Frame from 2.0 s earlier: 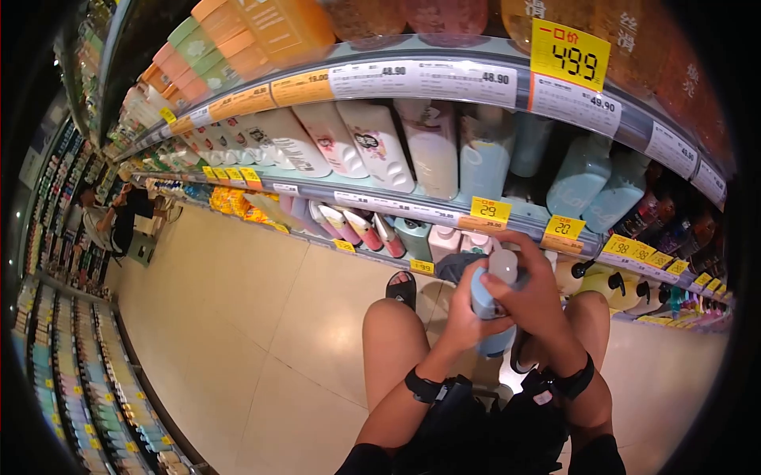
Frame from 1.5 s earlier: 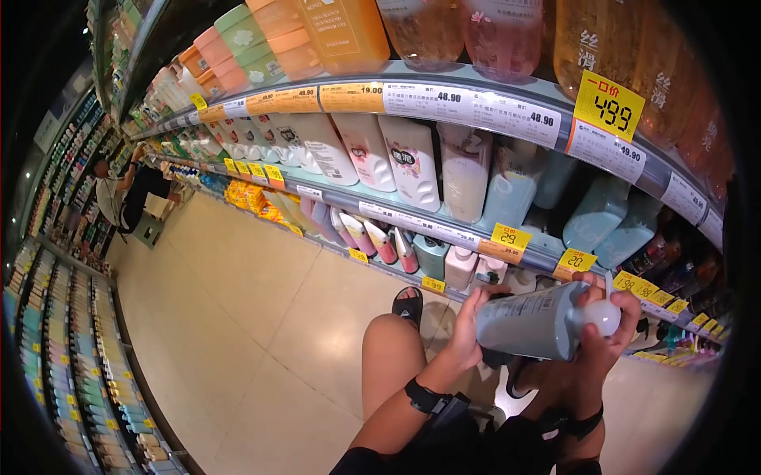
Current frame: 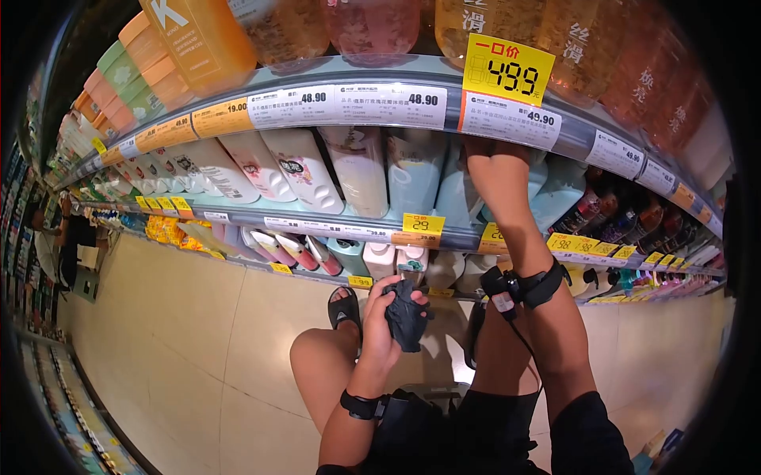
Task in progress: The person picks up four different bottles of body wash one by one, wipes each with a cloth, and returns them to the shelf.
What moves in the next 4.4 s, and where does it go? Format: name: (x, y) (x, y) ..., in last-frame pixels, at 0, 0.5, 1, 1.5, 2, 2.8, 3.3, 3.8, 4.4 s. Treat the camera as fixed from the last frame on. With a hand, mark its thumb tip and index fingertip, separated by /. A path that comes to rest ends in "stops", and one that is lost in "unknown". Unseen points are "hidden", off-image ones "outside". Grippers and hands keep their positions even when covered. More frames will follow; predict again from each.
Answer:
light blue pump bottle: (415, 172) (415, 172) (408, 181) (409, 189) (419, 275) (371, 291) (368, 296) (366, 302) (378, 303)
dark gray cloth: (405, 315) (402, 322) (395, 322) (391, 319) (352, 293) (334, 323) hidden hidden hidden
left hand: (392, 296)/(400, 278) (388, 303)/(394, 284) (382, 303)/(388, 284) (379, 301)/(383, 282) (381, 321)/(365, 271) (388, 320)/(364, 274) (330, 308)/(339, 268) (319, 309)/(335, 270) (340, 314)/(355, 273)
right hand: (464, 135)/(477, 120) (438, 211)/(444, 179) (395, 137)/(415, 124) (419, 177)/(427, 152) (434, 276)/(424, 217) (419, 318)/(419, 278) (426, 321)/(422, 271) (420, 341)/(421, 284) (433, 338)/(430, 287)

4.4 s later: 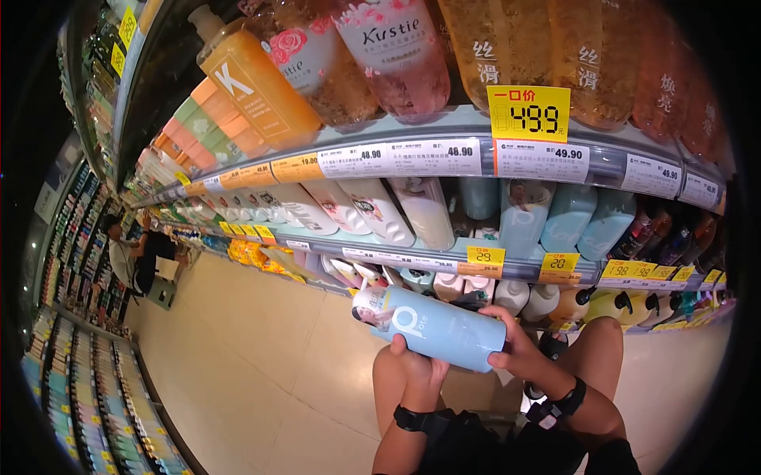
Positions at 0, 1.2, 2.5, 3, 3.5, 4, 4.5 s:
light blue pump bottle: (438, 329) (436, 326) (421, 331) (425, 325) (425, 326) (431, 323) (452, 351)
left hand: (398, 335)/(417, 301) (398, 333)/(420, 304) (375, 330)/(401, 298) (383, 329)/(408, 297) (386, 329)/(411, 297) (435, 337)/(412, 299) (481, 373)/(426, 339)
right hand: (480, 363)/(483, 315) (476, 374)/(484, 316) (469, 369)/(471, 323) (466, 368)/(473, 316) (467, 368)/(475, 313) (450, 341)/(446, 295) (429, 375)/(430, 344)

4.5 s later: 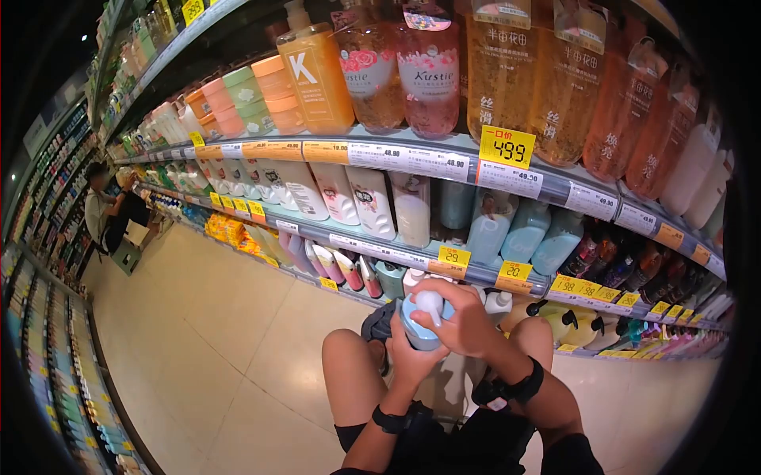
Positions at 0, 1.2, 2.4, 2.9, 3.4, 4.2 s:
light blue pump bottle: (424, 318) (446, 279) (447, 219) (452, 215) stops
dark gray cloth: (379, 323) (397, 346) (365, 334) (371, 338) (374, 350) (378, 347)
left hand: (448, 336)/(405, 305) (363, 324)/(383, 312) (331, 317)/(351, 300) (336, 317)/(359, 308) (344, 337)/(357, 326) (350, 337)/(362, 314)
right hand: (415, 317)/(418, 293) (450, 281)/(462, 266) (461, 196)/(463, 187) (440, 334)/(439, 327) (468, 313)/(473, 295) (481, 320)/(476, 303)

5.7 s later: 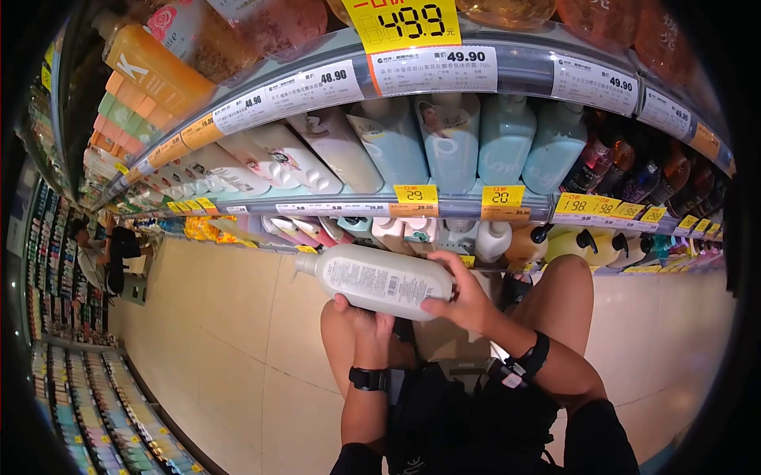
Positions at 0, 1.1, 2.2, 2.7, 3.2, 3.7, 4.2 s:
dark gray cloth: hidden hidden hidden hidden (405, 327) (385, 248) hidden
left hand: (338, 297)/(355, 257) (350, 291)/(369, 257) (357, 295)/(372, 256) (360, 294)/(376, 259) (372, 293)/(386, 261) (354, 302)/(371, 261) (358, 298)/(376, 270)
right hand: (424, 304)/(421, 270) (418, 314)/(421, 260) (425, 307)/(430, 258) (423, 311)/(423, 274) (421, 310)/(430, 261) (420, 312)/(426, 268) (420, 321)/(399, 301)

